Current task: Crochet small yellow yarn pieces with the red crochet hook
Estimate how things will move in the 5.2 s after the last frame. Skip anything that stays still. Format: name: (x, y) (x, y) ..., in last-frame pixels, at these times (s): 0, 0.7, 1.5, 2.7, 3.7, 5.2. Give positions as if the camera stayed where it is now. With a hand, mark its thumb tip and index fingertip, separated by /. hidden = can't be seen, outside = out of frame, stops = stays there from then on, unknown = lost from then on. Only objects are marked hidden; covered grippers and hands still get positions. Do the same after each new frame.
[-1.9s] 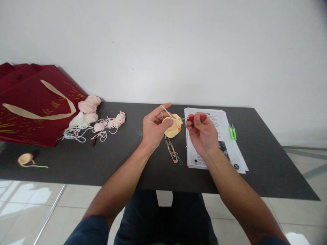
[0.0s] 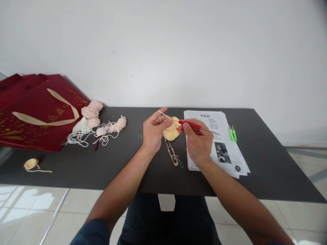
red crochet hook: (189, 125) (191, 122) (197, 122) (191, 121) (184, 121) (193, 125)
left hand: (174, 120)/(167, 108) (176, 123)/(171, 110) (171, 123)/(170, 109) (174, 126)/(172, 122) (173, 124)/(170, 113) (168, 123)/(162, 111)
right hand: (184, 123)/(185, 120) (188, 121)/(191, 120) (191, 121)/(196, 120) (191, 119)/(192, 120) (182, 119)/(182, 120) (186, 123)/(190, 123)

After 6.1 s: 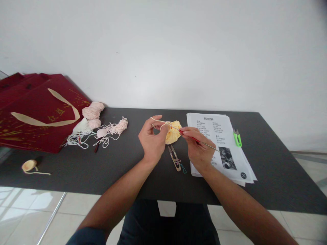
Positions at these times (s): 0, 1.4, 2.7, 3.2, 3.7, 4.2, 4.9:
red crochet hook: (191, 137) (193, 134) (193, 136) (193, 138) (189, 135) (187, 138) (198, 131)
left hand: (166, 124)/(162, 118) (167, 125)/(162, 118) (168, 125)/(162, 117) (167, 126)/(163, 119) (168, 124)/(160, 117) (172, 124)/(165, 115) (174, 129)/(166, 114)
right hand: (184, 135)/(183, 134) (185, 132)/(187, 130) (186, 135)/(187, 134) (186, 135)/(185, 135) (182, 134)/(185, 131) (180, 137)/(180, 133) (188, 130)/(192, 130)

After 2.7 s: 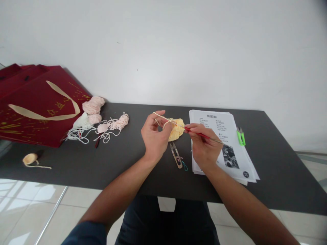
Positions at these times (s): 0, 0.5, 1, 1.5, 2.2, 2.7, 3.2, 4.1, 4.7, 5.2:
red crochet hook: (197, 133) (197, 134) (193, 132) (191, 134) (202, 128) (205, 125) (205, 130) (196, 124) stops
left hand: (170, 121)/(165, 112) (170, 122)/(166, 115) (171, 120)/(163, 113) (175, 120)/(167, 110) (177, 126)/(169, 110) (175, 128)/(174, 110) (172, 132)/(177, 116) (179, 128)/(177, 124) (181, 126)/(175, 107) (180, 125)/(175, 110)
right hand: (189, 132)/(191, 131) (189, 132)/(188, 132) (185, 131)/(188, 128) (183, 133)/(183, 130) (192, 127)/(197, 127) (197, 125)/(203, 124) (195, 130)/(202, 129) (193, 122)/(194, 124) stops

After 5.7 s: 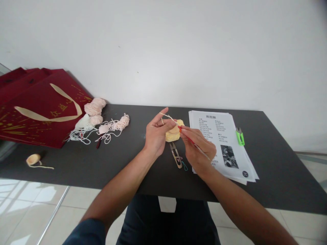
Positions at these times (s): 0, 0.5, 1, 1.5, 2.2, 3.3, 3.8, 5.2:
red crochet hook: (188, 137) (198, 124) (202, 126) (199, 124) (190, 126) (203, 127) (201, 129) (200, 131)
left hand: (177, 121)/(168, 108) (179, 127)/(173, 109) (174, 127)/(173, 109) (176, 130)/(177, 122) (181, 128)/(172, 109) (176, 127)/(170, 109) (174, 126)/(169, 110) (175, 126)/(170, 112)
right hand: (182, 137)/(182, 132) (193, 125)/(197, 123) (196, 126)/(201, 125) (195, 125)/(198, 124) (187, 125)/(189, 124) (196, 126)/(200, 126) (192, 129)/(198, 128) (190, 129)/(193, 130)

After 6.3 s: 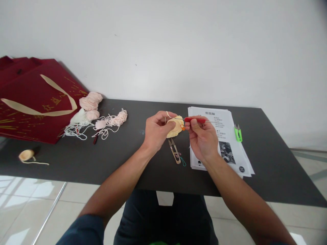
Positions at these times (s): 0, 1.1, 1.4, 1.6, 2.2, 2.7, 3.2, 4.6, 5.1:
red crochet hook: (195, 120) (195, 121) (201, 120) (202, 122) (198, 120) (192, 120) (191, 121) (196, 129) (188, 132)
left hand: (178, 122)/(176, 117) (178, 118)/(173, 108) (177, 121)/(173, 107) (174, 122)/(173, 108) (174, 125)/(175, 118) (180, 122)/(178, 118) (178, 123)/(173, 106) (173, 119)/(169, 110) (175, 117)/(171, 106)
right hand: (191, 119)/(191, 119) (190, 122)/(192, 119) (195, 121)/(200, 119) (194, 122)/(200, 120) (194, 120)/(198, 119) (190, 120)/(191, 119) (189, 120)/(190, 119) (190, 126)/(192, 126) (183, 133)/(183, 129)

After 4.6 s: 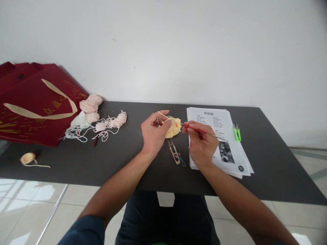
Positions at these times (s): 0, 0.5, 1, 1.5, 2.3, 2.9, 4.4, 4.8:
red crochet hook: (194, 129) (186, 133) (199, 125) (202, 125) (194, 120) (186, 132) (198, 122) (191, 121)
left hand: (171, 120)/(168, 111) (173, 118)/(170, 108) (175, 123)/(171, 110) (172, 125)/(173, 111) (175, 121)/(174, 116) (175, 119)/(170, 108) (171, 126)/(174, 119) (178, 124)/(177, 119)
right hand: (188, 127)/(190, 126) (181, 134)/(181, 129) (190, 125)/(194, 124) (194, 124)/(199, 123) (190, 119)/(191, 119) (181, 133)/(182, 128) (193, 122)/(198, 121) (188, 121)/(190, 120)

